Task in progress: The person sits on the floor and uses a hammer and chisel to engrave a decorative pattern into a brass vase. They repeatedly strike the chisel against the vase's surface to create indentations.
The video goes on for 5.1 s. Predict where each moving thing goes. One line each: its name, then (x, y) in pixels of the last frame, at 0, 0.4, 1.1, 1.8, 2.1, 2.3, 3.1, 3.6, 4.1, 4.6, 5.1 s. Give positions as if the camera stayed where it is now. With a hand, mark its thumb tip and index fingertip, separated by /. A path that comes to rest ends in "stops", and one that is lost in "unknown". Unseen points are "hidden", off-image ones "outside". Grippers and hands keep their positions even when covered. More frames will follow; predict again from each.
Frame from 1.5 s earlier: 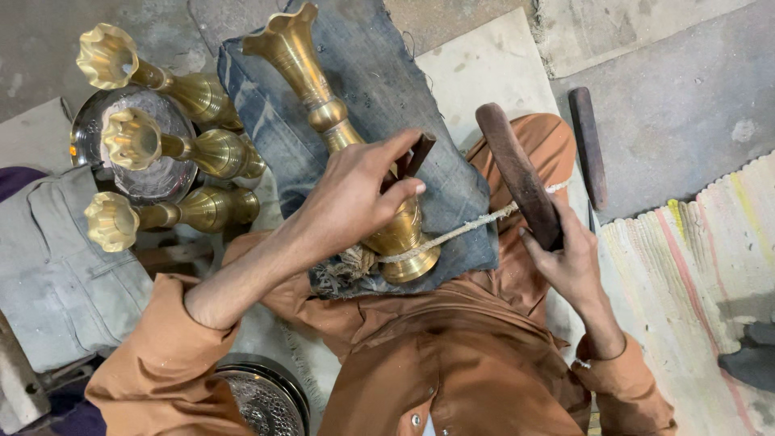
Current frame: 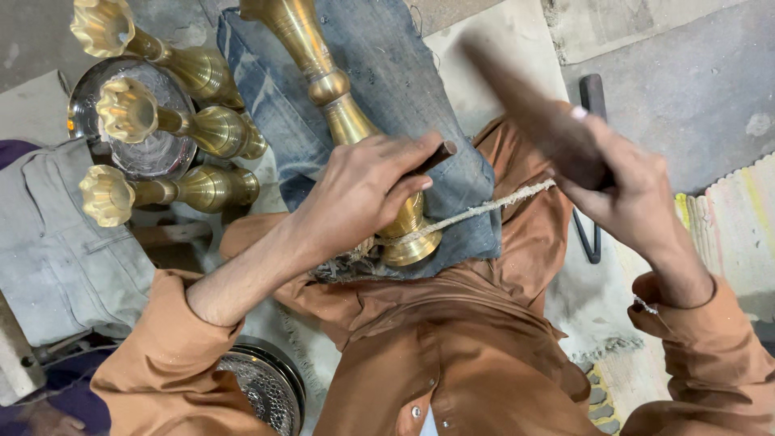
dark wooden mallet stick: (539, 115) (560, 110) (505, 162) (513, 171) (537, 176) (569, 159) (651, 135) (471, 210) (487, 220) (515, 169) (513, 151)
small metal chisel: (424, 163) (426, 178) (425, 176) (424, 185) (421, 188) (421, 191) (420, 206) (419, 193) (417, 180) (415, 165) (419, 175)
left hand: (429, 182)/(437, 137) (426, 192)/(438, 156) (426, 193)/(439, 157) (421, 201)/(434, 166) (422, 203)/(435, 168) (414, 203)/(427, 177) (405, 219)/(423, 189) (403, 225)/(421, 196) (389, 223)/(424, 193) (426, 182)/(423, 139) (425, 189)/(429, 160)
right hand: (555, 174)/(573, 120) (561, 174)/(593, 124) (541, 191)/(570, 136) (534, 191)/(565, 137) (539, 184)/(601, 128) (539, 196)/(568, 145) (526, 200)/(553, 174) (524, 200)/(544, 154) (541, 207)/(548, 163) (547, 197)/(562, 148) (546, 165)/(588, 106)

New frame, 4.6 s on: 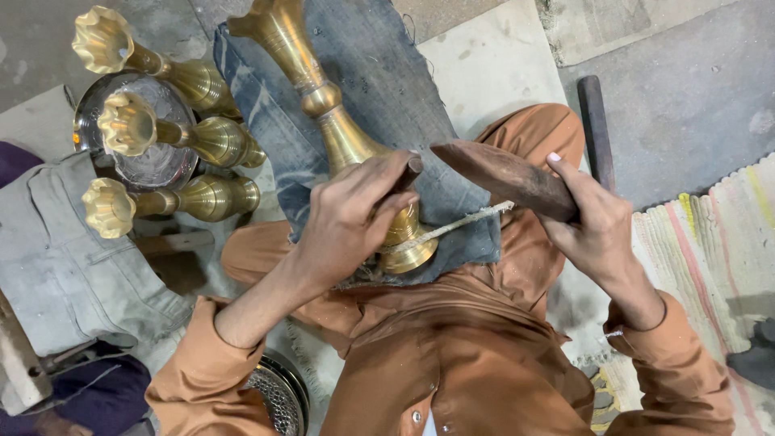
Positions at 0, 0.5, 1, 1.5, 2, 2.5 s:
dark wooden mallet stick: (509, 178) (505, 161) (634, 89) (541, 159) (509, 170) (563, 155)
small metal chisel: (403, 178) (408, 188) (412, 186) (414, 191) (417, 196) (419, 201)
left hand: (415, 195)/(409, 152) (415, 201)/(417, 173) (419, 203)/(423, 160) (417, 207)/(425, 165) (417, 214)/(425, 182) (416, 217)/(431, 180)
right hand: (542, 205)/(555, 157) (540, 174)/(579, 114) (536, 176)/(567, 130) (540, 185)/(555, 125) (533, 181)/(572, 125) (532, 187)/(564, 140)

